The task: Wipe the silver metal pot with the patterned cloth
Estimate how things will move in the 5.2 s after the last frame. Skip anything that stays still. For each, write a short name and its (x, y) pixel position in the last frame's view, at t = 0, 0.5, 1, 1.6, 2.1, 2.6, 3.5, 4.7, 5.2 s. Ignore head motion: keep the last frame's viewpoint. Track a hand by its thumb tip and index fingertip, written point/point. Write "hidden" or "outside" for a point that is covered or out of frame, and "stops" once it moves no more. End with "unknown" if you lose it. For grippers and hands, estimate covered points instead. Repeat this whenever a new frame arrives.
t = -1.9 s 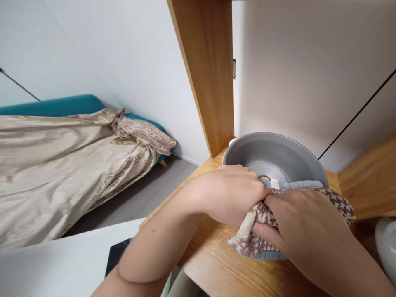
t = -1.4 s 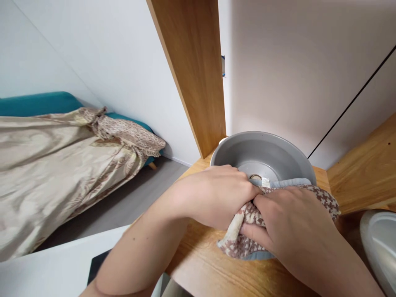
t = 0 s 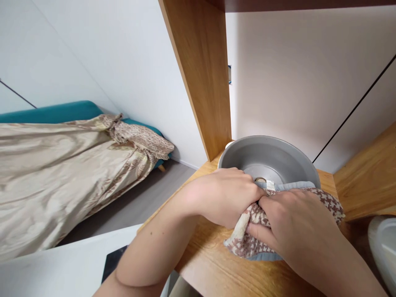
brown and white patterned cloth: (277, 220) (277, 220) (278, 218) (277, 219) (277, 221) (277, 221) (280, 220) (274, 238) (266, 241)
left hand: (254, 222)/(246, 212) (255, 222)/(247, 212) (257, 228)/(249, 212) (257, 226)/(247, 211) (253, 220)/(246, 212) (254, 220)/(245, 212) (246, 218)/(244, 215) (235, 224)/(228, 223) (228, 252)/(263, 226)
right hand: (254, 216)/(267, 224) (255, 217)/(267, 225) (253, 217)/(267, 225) (255, 215)/(267, 223) (253, 215)/(267, 222) (253, 217)/(267, 223) (256, 220)/(273, 224) (269, 239)/(273, 235) (263, 240)/(275, 226)

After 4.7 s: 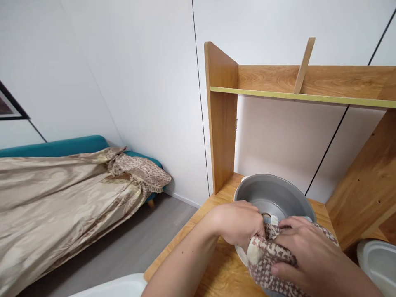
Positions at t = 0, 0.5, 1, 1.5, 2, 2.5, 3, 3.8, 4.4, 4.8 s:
brown and white patterned cloth: (283, 257) (277, 263) (279, 266) (278, 264) (278, 264) (277, 263) (277, 261) stops
left hand: (251, 249)/(247, 246) (249, 273)/(273, 248) (260, 294)/(262, 247) (267, 283)/(255, 250) (259, 277)/(254, 246) (259, 279)/(255, 246) (259, 278)/(255, 246) (258, 280)/(257, 244) (258, 269)/(256, 242) (258, 267)/(255, 240)
right hand: (280, 259)/(282, 256) (274, 265)/(282, 251) (267, 259)/(279, 252) (272, 263)/(281, 254) (270, 258)/(277, 254) (264, 248)/(271, 248) (265, 248)/(272, 248) (262, 250)/(271, 248) (261, 243)/(266, 246) (263, 243)/(266, 251)

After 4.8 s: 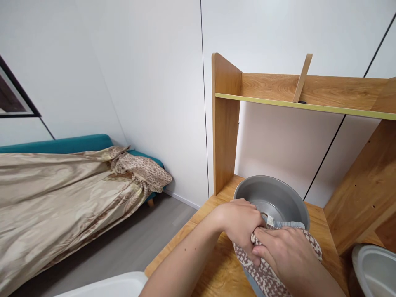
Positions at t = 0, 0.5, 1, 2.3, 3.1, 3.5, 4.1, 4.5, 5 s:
left hand: (255, 265)/(253, 239) (255, 265)/(254, 239) (260, 268)/(253, 240) (261, 271)/(252, 241) (259, 270)/(257, 243) stops
right hand: (261, 243)/(264, 250) (258, 245)/(261, 247) (265, 229)/(265, 235) (271, 236)/(264, 238) (270, 234)/(264, 236) stops

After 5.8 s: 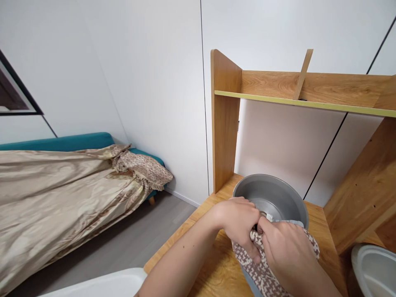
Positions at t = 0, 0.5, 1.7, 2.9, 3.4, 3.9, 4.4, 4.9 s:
left hand: (256, 268)/(257, 239) (256, 267)/(257, 238) (255, 272)/(265, 235) (256, 276)/(266, 236) (256, 276)/(264, 237) (257, 284)/(264, 240) (263, 281)/(258, 242) (261, 283)/(255, 245)
right hand: (268, 233)/(261, 234) (269, 234)/(262, 234) (265, 245)/(269, 247) (261, 240)/(267, 247) (257, 240)/(262, 248) (260, 237)/(262, 248) (262, 239)/(269, 249) (262, 238)/(268, 247)

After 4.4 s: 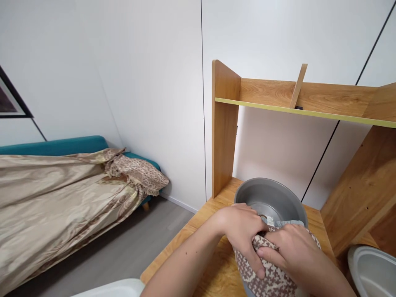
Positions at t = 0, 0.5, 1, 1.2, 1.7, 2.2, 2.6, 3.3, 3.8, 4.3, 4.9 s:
brown and white patterned cloth: (273, 262) (274, 262) (274, 263) (274, 263) (275, 263) (275, 262) (275, 263) (274, 262) (274, 263) (275, 263) (279, 274)
left hand: (265, 285)/(259, 246) (263, 287)/(256, 249) (263, 289)/(256, 248) (264, 288)/(255, 248) (264, 286)/(257, 246) (263, 284)/(258, 247) (263, 285)/(259, 247) (263, 285)/(259, 246) (263, 285)/(259, 247) (263, 285)/(261, 246) (174, 223)/(179, 207)

